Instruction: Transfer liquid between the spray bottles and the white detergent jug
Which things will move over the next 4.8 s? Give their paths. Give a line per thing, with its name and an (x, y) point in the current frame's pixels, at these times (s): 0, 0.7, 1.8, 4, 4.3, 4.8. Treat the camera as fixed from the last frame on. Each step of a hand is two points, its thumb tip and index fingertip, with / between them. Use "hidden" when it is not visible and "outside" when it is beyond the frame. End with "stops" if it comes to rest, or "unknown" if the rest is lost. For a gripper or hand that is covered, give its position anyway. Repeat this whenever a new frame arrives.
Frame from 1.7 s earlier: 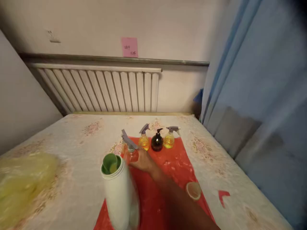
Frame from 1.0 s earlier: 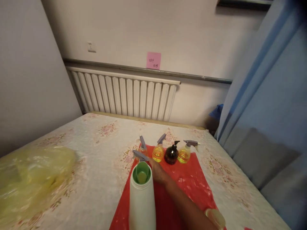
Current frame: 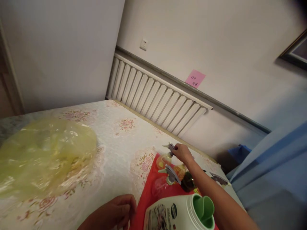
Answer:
clear spray bottle with grey trigger: (165, 184) (165, 184) (163, 162) (184, 169) stops
pale yellow spray bottle with grey trigger: (164, 159) (169, 150) stops
ribbed yellow spray bottle body: hidden hidden hidden (223, 200) outside outside
grey and cream spray head with tube: (219, 179) (219, 179) (219, 179) (251, 190) outside outside
right hand: (174, 151)/(174, 151) (172, 160)/(174, 160) (170, 157)/(171, 156) (225, 201)/(229, 192) outside unknown

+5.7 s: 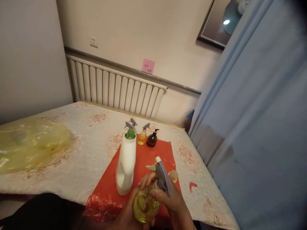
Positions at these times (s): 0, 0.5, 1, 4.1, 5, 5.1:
ribbed yellow spray bottle body: (147, 203) (141, 194) (142, 195) (152, 160) (145, 137) (145, 136)
grey and cream spray head with tube: (161, 174) (152, 169) (154, 170) (144, 156) stops
left hand: (143, 185)/(156, 188) (137, 182)/(147, 189) (138, 183)/(149, 190) (108, 171)/(111, 172) (107, 152)/(111, 152) (107, 152)/(111, 152)
right hand: (150, 192)/(147, 185) (153, 179)/(152, 167) (154, 181)/(155, 166) (147, 167)/(155, 151) (147, 143)/(146, 129) (147, 143)/(145, 129)

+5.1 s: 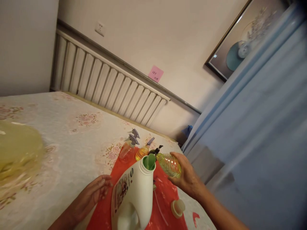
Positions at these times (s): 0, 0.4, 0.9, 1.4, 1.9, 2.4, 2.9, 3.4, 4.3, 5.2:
right hand: (171, 174)/(170, 154) (174, 174)/(170, 153) (173, 172)/(169, 152) (175, 172)/(170, 152) (177, 171)/(170, 152) (179, 171)/(171, 151) (179, 170)/(171, 151) (178, 170)/(171, 150) (178, 169)/(170, 150) (177, 167)/(169, 150)

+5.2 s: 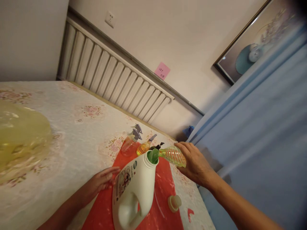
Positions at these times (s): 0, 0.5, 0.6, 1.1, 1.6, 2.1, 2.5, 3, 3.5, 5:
left hand: (113, 173)/(120, 169) (113, 173)/(120, 169) (114, 173)/(120, 169) (113, 173)/(120, 169) (113, 173)/(120, 169) (114, 173)/(120, 169) (114, 173)/(120, 169) (113, 173)/(119, 169) (108, 174)/(113, 170) unknown
right hand: (180, 163)/(173, 146) (179, 162)/(173, 145) (179, 162)/(173, 145) (182, 161)/(173, 145) (183, 160)/(173, 144) (184, 158)/(172, 144) (184, 158)/(173, 143) (182, 155)/(171, 144) (178, 168)/(174, 149) (153, 180)/(155, 178)

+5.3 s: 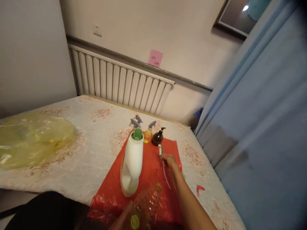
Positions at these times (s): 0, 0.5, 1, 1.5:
grey and cream spray head with tube: (162, 154) (203, 154) (185, 173) (178, 182)
right hand: (161, 153)/(161, 153) (194, 155)/(194, 151) (176, 177)/(176, 170) (169, 189)/(167, 180)

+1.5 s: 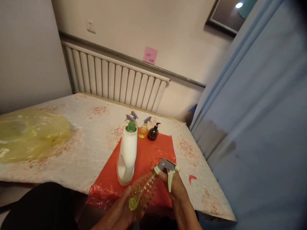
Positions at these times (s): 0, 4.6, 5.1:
left hand: (133, 185)/(145, 181) (134, 196)/(139, 176) (133, 195)/(135, 174)

